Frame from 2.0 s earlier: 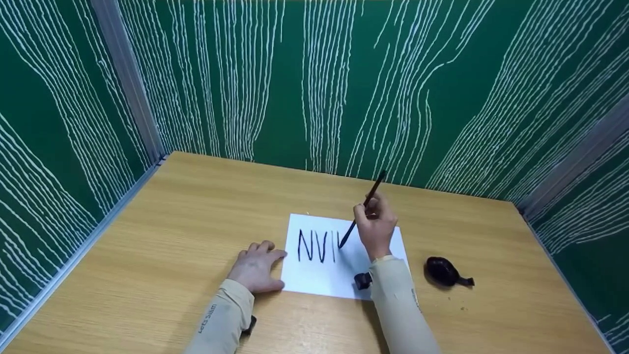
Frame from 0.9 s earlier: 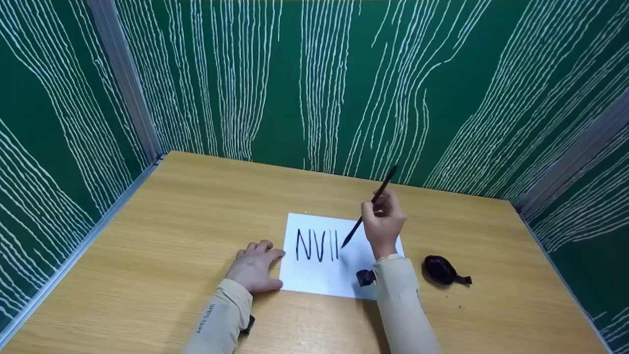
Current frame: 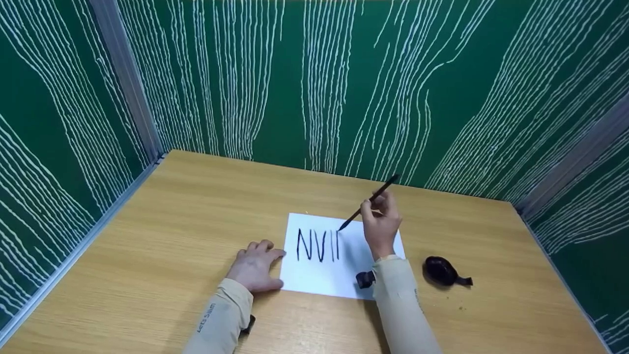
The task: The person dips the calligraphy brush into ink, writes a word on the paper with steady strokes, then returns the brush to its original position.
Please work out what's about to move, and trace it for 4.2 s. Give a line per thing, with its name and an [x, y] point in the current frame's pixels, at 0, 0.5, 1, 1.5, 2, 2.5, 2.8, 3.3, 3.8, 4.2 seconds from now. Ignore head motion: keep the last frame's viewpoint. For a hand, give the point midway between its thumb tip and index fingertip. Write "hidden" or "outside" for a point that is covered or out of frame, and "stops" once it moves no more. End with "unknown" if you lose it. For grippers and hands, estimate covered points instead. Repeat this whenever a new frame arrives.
dark calligraphy brush: [369, 203] [367, 203] [368, 202] [371, 202] [374, 203] [375, 205] [375, 208] [372, 211] [363, 214] [354, 216]
right hand: [382, 195] [380, 195] [381, 195] [383, 194] [386, 195] [387, 196] [385, 196] [383, 198] [373, 200] [363, 202]

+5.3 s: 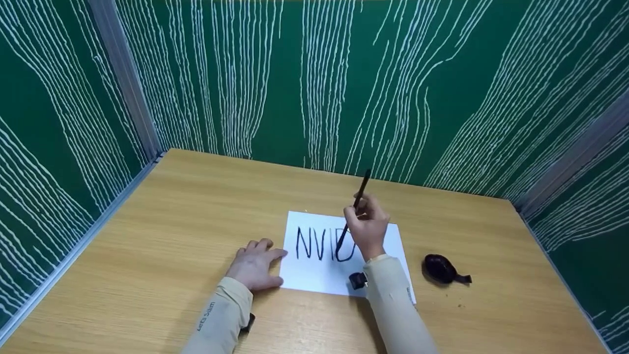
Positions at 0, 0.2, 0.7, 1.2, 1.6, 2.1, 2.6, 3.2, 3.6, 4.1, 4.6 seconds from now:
dark calligraphy brush: [354, 212] [358, 208] [386, 203] [398, 209] [395, 210] [395, 211] [396, 214] [395, 219] [395, 222] [395, 224] [413, 210]
right hand: [364, 199] [370, 197] [399, 195] [410, 203] [407, 205] [405, 206] [408, 207] [409, 210] [408, 211] [409, 212] [427, 205]

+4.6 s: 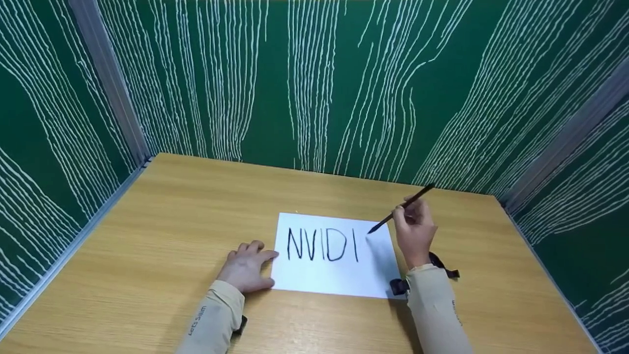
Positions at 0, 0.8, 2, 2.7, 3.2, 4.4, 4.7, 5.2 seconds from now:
dark calligraphy brush: [401, 207] [393, 209] [394, 218] [405, 212] [400, 209] [399, 213] [401, 215] [404, 219]

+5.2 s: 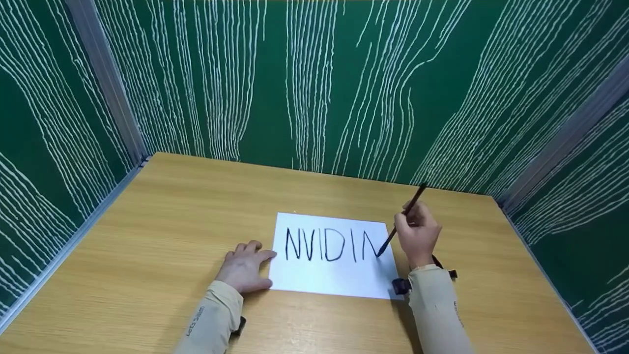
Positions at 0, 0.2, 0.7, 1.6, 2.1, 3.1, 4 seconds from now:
right hand: [415, 209] [415, 209] [422, 205] [413, 206] [418, 206] [424, 200] [425, 197]

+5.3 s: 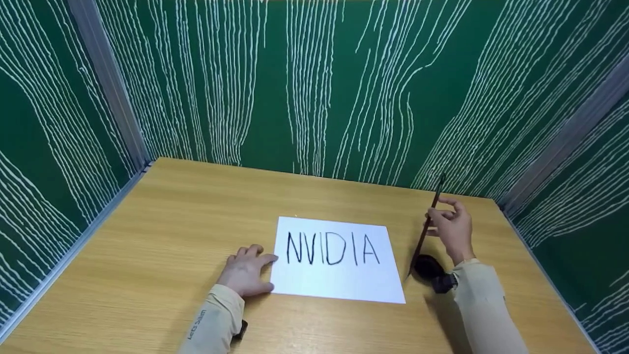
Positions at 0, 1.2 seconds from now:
dark calligraphy brush: [427, 225] [446, 251]
right hand: [447, 202] [454, 229]

